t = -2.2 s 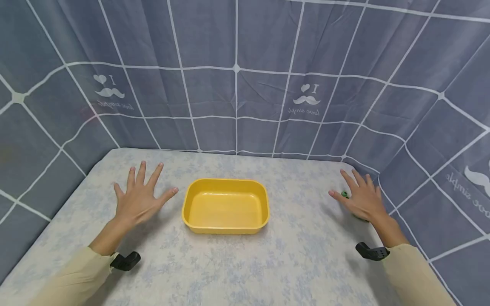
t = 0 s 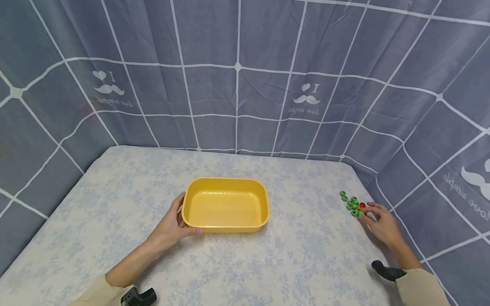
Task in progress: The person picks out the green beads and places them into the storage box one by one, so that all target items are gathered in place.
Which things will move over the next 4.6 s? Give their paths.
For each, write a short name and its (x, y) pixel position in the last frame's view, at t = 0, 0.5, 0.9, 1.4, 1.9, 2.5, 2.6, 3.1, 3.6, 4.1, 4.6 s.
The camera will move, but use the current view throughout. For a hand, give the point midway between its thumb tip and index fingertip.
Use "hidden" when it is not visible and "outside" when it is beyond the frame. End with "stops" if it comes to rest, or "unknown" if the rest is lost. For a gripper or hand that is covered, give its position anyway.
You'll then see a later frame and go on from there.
green bead: (361, 213) (353, 204) (340, 197) (320, 190) (300, 184) (277, 180) (274, 179) (258, 180) (242, 179) (221, 182) (196, 197)
right hand: (358, 214) (350, 205) (338, 198) (318, 190) (298, 186) (274, 182) (271, 182) (255, 182) (238, 181) (218, 184) (212, 183)

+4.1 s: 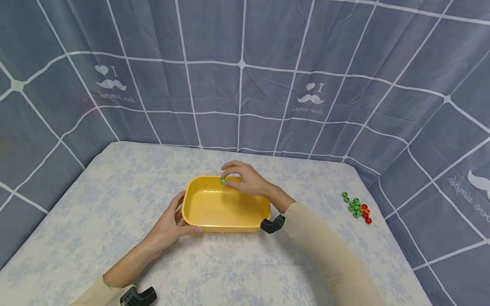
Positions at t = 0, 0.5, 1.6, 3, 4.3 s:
green bead: (223, 181) (199, 196) stops
right hand: (219, 183) (213, 181) (243, 184) (308, 182) (356, 205)

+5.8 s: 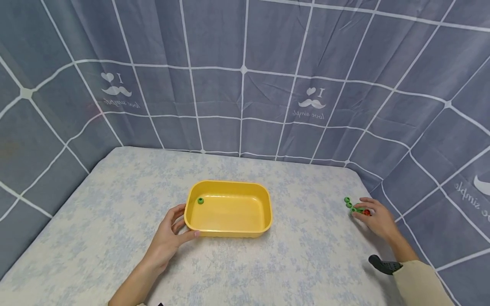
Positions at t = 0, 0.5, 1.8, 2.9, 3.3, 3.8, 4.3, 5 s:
green bead: (353, 210) (338, 198) (283, 182) (234, 181) (219, 184) (203, 197) stops
right hand: (351, 211) (335, 198) (281, 184) (231, 183) (216, 186) (210, 186) (228, 184) (253, 181)

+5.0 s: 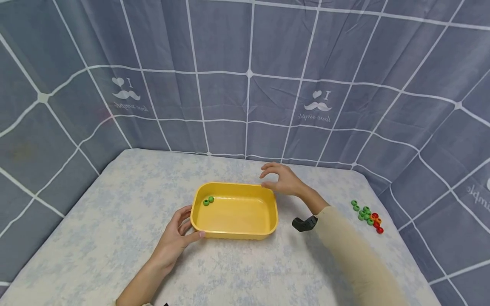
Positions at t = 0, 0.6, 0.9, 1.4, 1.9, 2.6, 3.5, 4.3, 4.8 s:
green bead: (368, 212) (368, 212) (368, 212) (368, 212) (368, 212) (368, 212) (369, 212) (354, 198) (336, 192)
right hand: (259, 182) (285, 181) (302, 182) (329, 183) (352, 191) (368, 212) (366, 213) (351, 199) (333, 193)

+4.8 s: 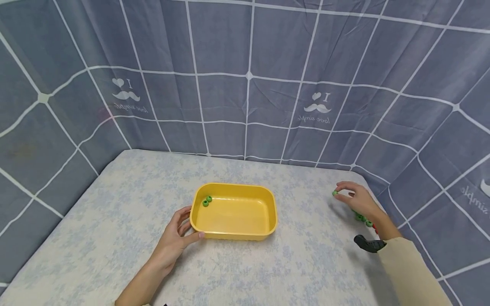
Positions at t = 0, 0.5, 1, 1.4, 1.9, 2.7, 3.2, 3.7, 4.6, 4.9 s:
green bead: (335, 193) (309, 187) (290, 186) (280, 185) (264, 183) (231, 183) (215, 200) stops
right hand: (332, 194) (306, 189) (287, 188) (277, 187) (260, 185) (228, 185) (219, 184) (232, 185) (266, 182) (282, 184)

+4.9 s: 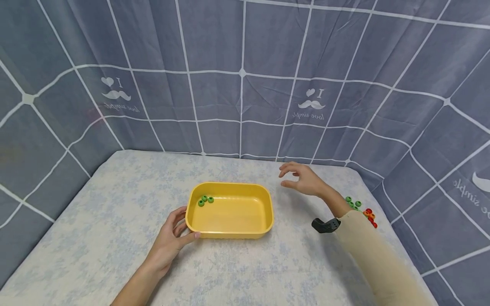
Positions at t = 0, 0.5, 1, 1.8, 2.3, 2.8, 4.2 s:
green bead: (364, 219) (364, 219) (364, 219) (364, 219) (364, 219) (364, 219) (333, 195)
right hand: (278, 182) (301, 184) (327, 188) (358, 208) (361, 217) (359, 220) (328, 196)

